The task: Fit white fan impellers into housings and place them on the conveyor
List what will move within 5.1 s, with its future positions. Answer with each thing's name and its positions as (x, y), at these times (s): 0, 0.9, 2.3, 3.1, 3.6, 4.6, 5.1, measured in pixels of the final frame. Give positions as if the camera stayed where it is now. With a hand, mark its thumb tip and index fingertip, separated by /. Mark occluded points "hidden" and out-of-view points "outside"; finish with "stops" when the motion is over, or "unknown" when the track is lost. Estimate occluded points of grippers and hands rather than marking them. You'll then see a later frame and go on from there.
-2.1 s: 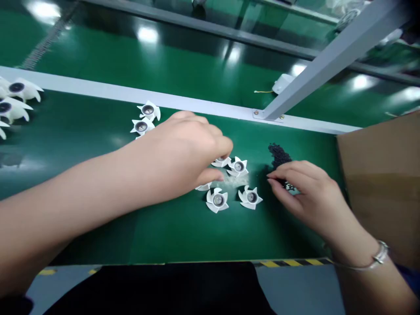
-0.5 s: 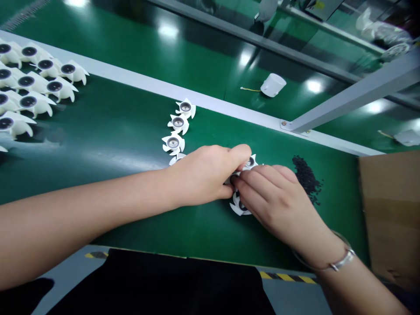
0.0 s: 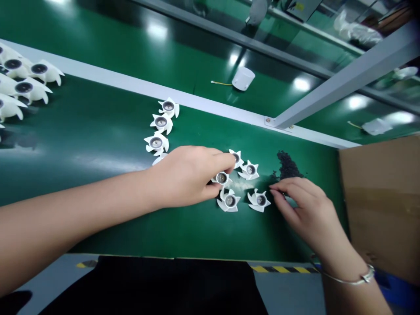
white round housing with wire: (243, 79) (243, 79) (243, 79) (254, 59) (231, 116) (236, 86) (259, 4)
white round housing with wire: (377, 127) (377, 127) (377, 127) (377, 127) (377, 127) (377, 127) (284, 66)
white fan impeller: hidden hidden (205, 145) (205, 145) (215, 138) hidden hidden
left hand: (216, 181)/(224, 177) (225, 209)/(226, 194) (142, 37)/(170, 58) (187, 105)/(190, 100) (194, 147)/(210, 142) (179, 83)/(181, 93) (185, 95)/(185, 107)
right hand: (274, 192)/(272, 190) (236, 204)/(235, 206) (203, 71)/(220, 45) (237, 75)/(256, 38) (226, 142)/(225, 133) (238, 119)/(230, 101) (258, 108)/(263, 89)

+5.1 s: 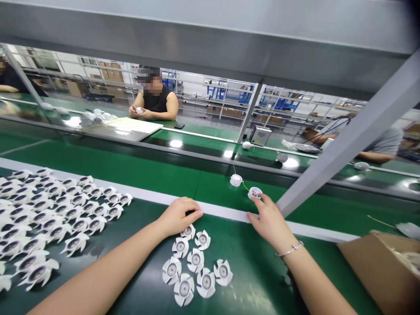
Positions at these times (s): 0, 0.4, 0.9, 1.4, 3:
white round housing with wire: (255, 193) (248, 196) (222, 221) (205, 226) (247, 168)
left hand: (203, 213)/(202, 217) (204, 226)/(205, 225) (207, 244)/(218, 229) (203, 211)/(207, 207) (199, 203)/(199, 203)
right hand: (251, 211)/(250, 197) (243, 194)/(245, 190) (223, 229)/(227, 214) (214, 241)/(214, 236) outside/(181, 244)

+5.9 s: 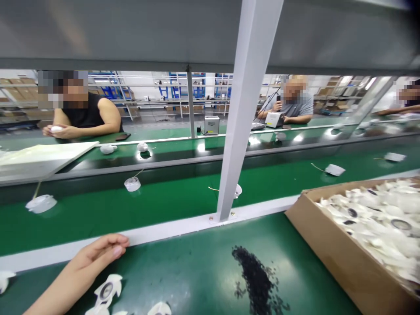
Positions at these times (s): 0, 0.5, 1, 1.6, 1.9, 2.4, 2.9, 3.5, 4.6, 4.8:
white round housing with wire: (237, 190) (237, 190) (237, 190) (198, 198) (192, 200) (189, 208) (176, 221) (183, 250) (174, 292) (174, 290)
white fan impeller: hidden outside outside outside outside outside outside outside (173, 301) (173, 300)
left hand: (122, 249)/(125, 243) (122, 248)/(125, 242) (121, 251)/(127, 246) (122, 253)/(128, 249) (123, 254)/(128, 250) (123, 255)/(128, 250) (124, 255)/(129, 250) outside outside/(155, 307) outside/(154, 313)

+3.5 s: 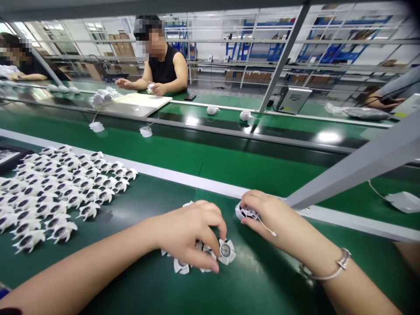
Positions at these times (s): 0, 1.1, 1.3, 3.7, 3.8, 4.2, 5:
white round housing with wire: (247, 212) (237, 236) (236, 234) (216, 152) stops
white round housing with wire: (404, 202) (404, 202) (404, 202) (295, 178) (289, 180) (270, 188) (179, 224)
white fan impeller: (226, 251) (233, 241) (232, 240) hidden hidden hidden hidden
white fan impeller: (189, 209) (189, 209) (189, 209) (189, 209) (189, 209) (193, 210) (204, 217)
left hand: (217, 266)/(221, 256) (222, 243)/(235, 239) (226, 245)/(234, 242) (199, 198)/(202, 190) (191, 212)/(201, 194) (187, 223)/(200, 199) (206, 228)/(218, 195)
right hand: (246, 219)/(243, 213) (245, 248)/(242, 247) (245, 244)/(239, 244) (289, 177)/(299, 162) unknown

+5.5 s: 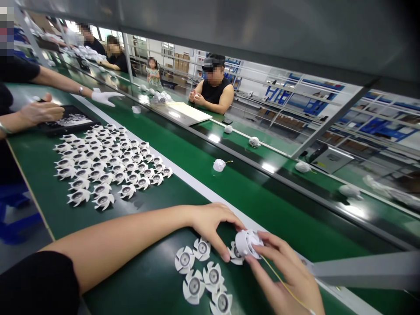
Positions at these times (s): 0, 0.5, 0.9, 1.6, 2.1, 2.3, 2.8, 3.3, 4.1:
white round housing with wire: (248, 243) (243, 250) (246, 249) (281, 199) stops
white round housing with wire: hidden hidden outside hidden hidden hidden (250, 257) (239, 255) (288, 200)
white fan impeller: (202, 249) (202, 249) (202, 249) (203, 249) (218, 246) (220, 247) (232, 255) (233, 258) hidden
left hand: (228, 267)/(248, 234) (242, 250)/(251, 228) (241, 233)/(246, 218) (209, 261)/(245, 247) (228, 257)/(242, 242) (209, 266)/(239, 249) (235, 254)/(251, 234) (238, 255)/(249, 238) (238, 255)/(244, 238)
right hand: (253, 257)/(251, 251) (242, 259)/(237, 258) (252, 258)/(244, 248) unknown

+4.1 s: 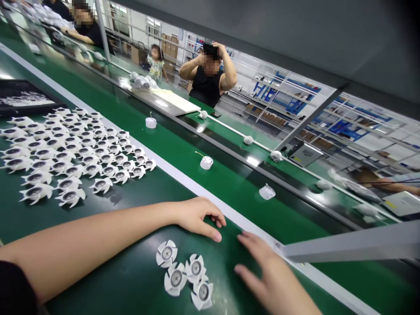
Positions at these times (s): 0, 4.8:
left hand: (219, 245)/(226, 228) (221, 236)/(226, 229)

